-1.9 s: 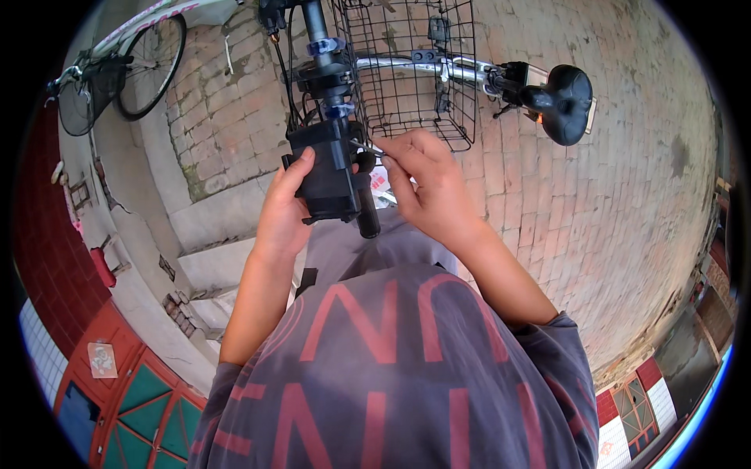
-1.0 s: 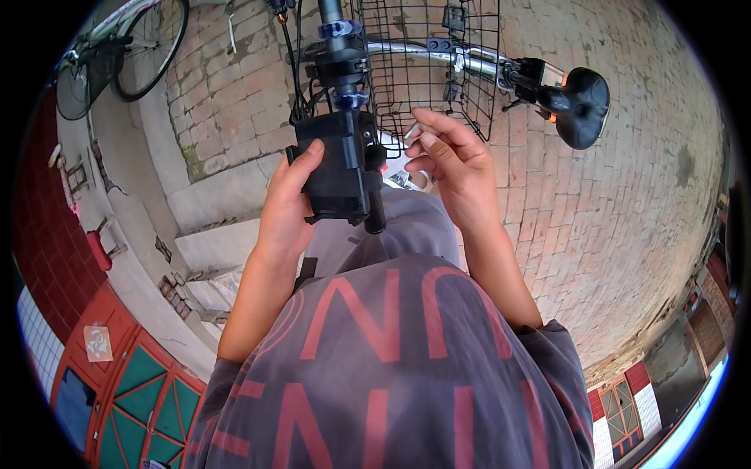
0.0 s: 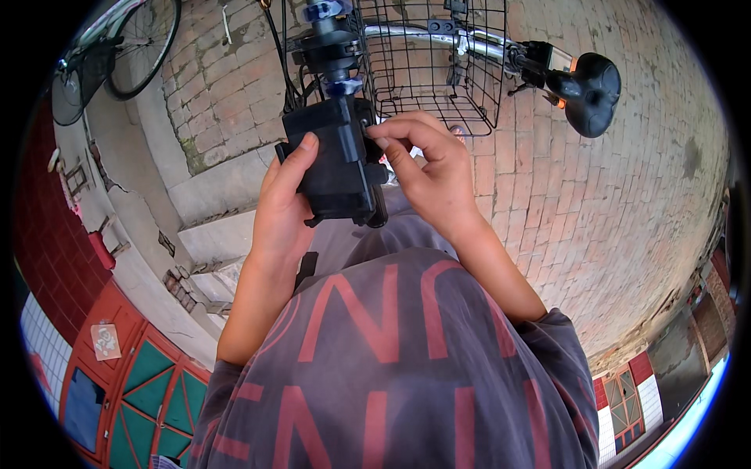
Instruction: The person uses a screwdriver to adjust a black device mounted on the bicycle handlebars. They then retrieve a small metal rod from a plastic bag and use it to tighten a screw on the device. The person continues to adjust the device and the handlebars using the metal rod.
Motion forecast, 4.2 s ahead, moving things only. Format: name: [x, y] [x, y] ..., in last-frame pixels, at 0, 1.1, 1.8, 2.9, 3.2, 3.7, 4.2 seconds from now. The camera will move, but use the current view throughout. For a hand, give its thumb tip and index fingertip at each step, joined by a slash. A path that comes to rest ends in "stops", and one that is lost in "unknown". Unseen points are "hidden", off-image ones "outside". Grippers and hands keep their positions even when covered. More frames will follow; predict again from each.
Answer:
black phone holder: [330, 159] [329, 166] [301, 183] hidden hidden hidden hidden
silver hex key: [368, 129] [365, 135] [492, 177] [444, 186] [437, 175] [415, 172] hidden
left hand: [298, 133]/[338, 129] [307, 137]/[326, 131] [251, 219]/[289, 187] [434, 250]/[438, 245] [445, 218]/[449, 215] [427, 215]/[430, 211] [427, 210]/[431, 206]
right hand: [389, 140]/[375, 129] [389, 149]/[377, 137] [504, 177]/[492, 177] [444, 189]/[445, 189] [436, 178]/[436, 176] [410, 174]/[410, 172] [384, 128]/[381, 122]

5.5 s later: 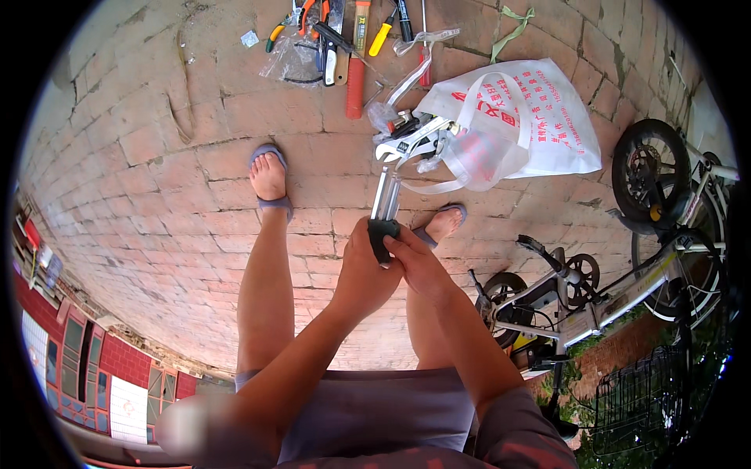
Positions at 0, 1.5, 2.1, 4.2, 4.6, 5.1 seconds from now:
silver hex key: hidden [385, 240] [407, 242] [419, 233] [411, 221] [408, 208]
hex key set in green holder: [383, 231] [356, 219] [352, 222] [361, 219] [378, 222] [381, 226]
left hand: [387, 246]/[369, 216] [323, 188]/[373, 201] [335, 189]/[360, 202] [330, 184]/[385, 200] [365, 200]/[385, 204] [369, 199]/[395, 205]
right hand: [388, 233]/[375, 226] [402, 254]/[407, 248] [423, 255]/[429, 248] [435, 253]/[437, 242] [419, 237]/[423, 215] [418, 213]/[417, 200]

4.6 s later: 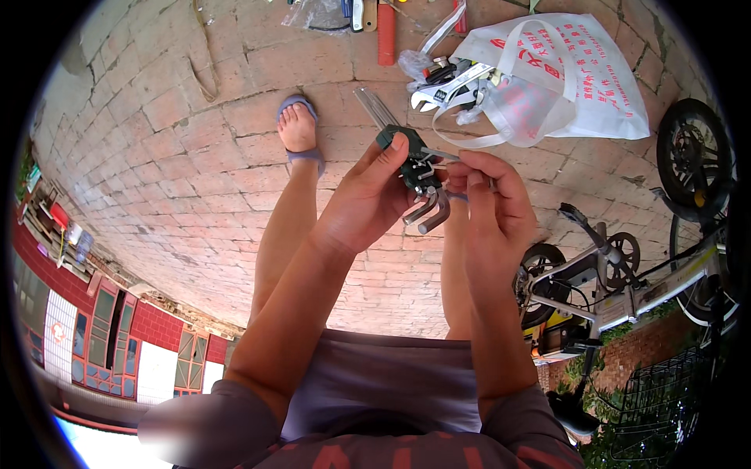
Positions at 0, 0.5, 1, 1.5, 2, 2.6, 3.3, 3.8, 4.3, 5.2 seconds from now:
silver hex key: [445, 155] [441, 142] [450, 162] [473, 135] [490, 109] hidden hidden hidden hidden hidden
hex key set in green holder: [407, 158] [413, 162] [405, 152] [418, 153] [401, 141] [405, 144] [404, 152] [419, 171] [435, 175] [432, 168]
left hand: [392, 131]/[416, 139] [395, 126]/[428, 140] [362, 115]/[418, 130] [380, 122]/[426, 142] [373, 117]/[415, 136] [374, 121]/[417, 136] [379, 126]/[414, 146] [399, 139]/[429, 163] [426, 150]/[433, 170] [400, 135]/[438, 160]
right hand: [454, 174]/[459, 149] [453, 148]/[452, 135] [483, 173]/[471, 156] [478, 138]/[474, 127] [490, 116]/[489, 111] [444, 160]/[440, 153] [427, 168]/[431, 153] [442, 199]/[445, 185] [440, 193]/[446, 185] [451, 204]/[455, 188]

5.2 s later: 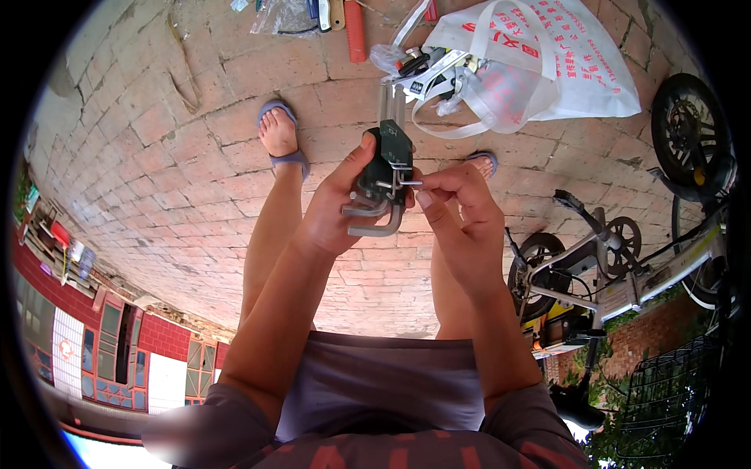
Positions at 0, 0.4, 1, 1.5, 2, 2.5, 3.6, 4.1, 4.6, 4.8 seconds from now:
hex key set in green holder: [387, 161] [397, 162] [408, 164] [420, 166] [430, 167] [415, 158] [470, 88] stops
thin silver hex key: hidden hidden [413, 187] [425, 188] [437, 196] [433, 204] [526, 205] [520, 423] outside outside
left hand: [360, 130]/[404, 152] [372, 131]/[414, 157] [378, 138]/[409, 157] [388, 140]/[421, 155] [404, 144]/[429, 144] [370, 126]/[412, 136] [444, 133]/[445, 134] [437, 449]/[446, 430] outside unknown
right hand: [420, 198]/[423, 180] [433, 190]/[440, 178] [420, 188]/[425, 179] [430, 194]/[433, 189] [447, 188]/[440, 185] [445, 198]/[438, 201] [532, 196]/[530, 196] [597, 377]/[591, 392] outside outside

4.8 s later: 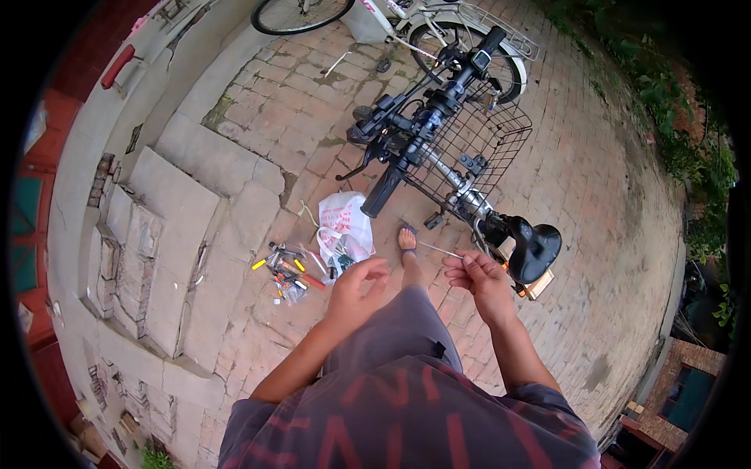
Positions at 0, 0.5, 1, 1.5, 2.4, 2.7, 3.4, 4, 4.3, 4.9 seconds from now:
black phone holder: [380, 116] [377, 116] [391, 120] [400, 126] [407, 125] [405, 123] [399, 120] [401, 120] stops
thin silver hex key: [439, 250] [459, 136] [465, 128] [461, 125] [450, 120] [444, 116] [441, 115] [438, 113] [435, 101] [436, 99]
left hand: [382, 275]/[384, 261] [382, 113]/[389, 128] [406, 129]/[405, 126] [429, 143]/[414, 134] [435, 139]/[416, 129] [435, 137]/[411, 129] [432, 137]/[411, 131] [436, 136]/[412, 125] [435, 136]/[411, 126] [437, 134]/[417, 128]
right hand: [468, 255]/[455, 252] [484, 139]/[470, 138] [484, 135]/[475, 133] [477, 124]/[469, 119] [465, 113]/[456, 109] [463, 112]/[452, 106] [439, 115]/[433, 112] [438, 108]/[434, 106] [434, 100]/[433, 98] [440, 96]/[444, 96]

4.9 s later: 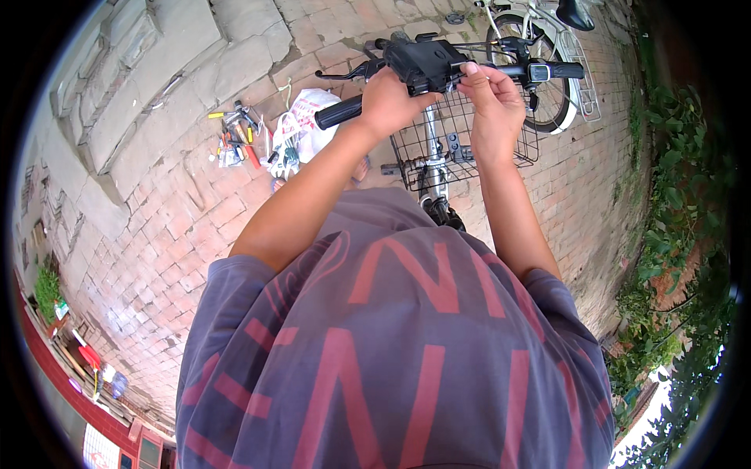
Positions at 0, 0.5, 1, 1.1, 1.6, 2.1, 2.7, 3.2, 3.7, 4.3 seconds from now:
thin silver hex key: [462, 64] [472, 77] [454, 79] [459, 77] [469, 76] [499, 92] [448, 95] stops
right hand: [469, 65]/[473, 69] [480, 67]/[482, 78] [465, 68]/[466, 80] [479, 66]/[477, 78] [479, 64]/[478, 72] [500, 83]/[486, 78] [450, 102]/[439, 113] [451, 102]/[445, 108] stops

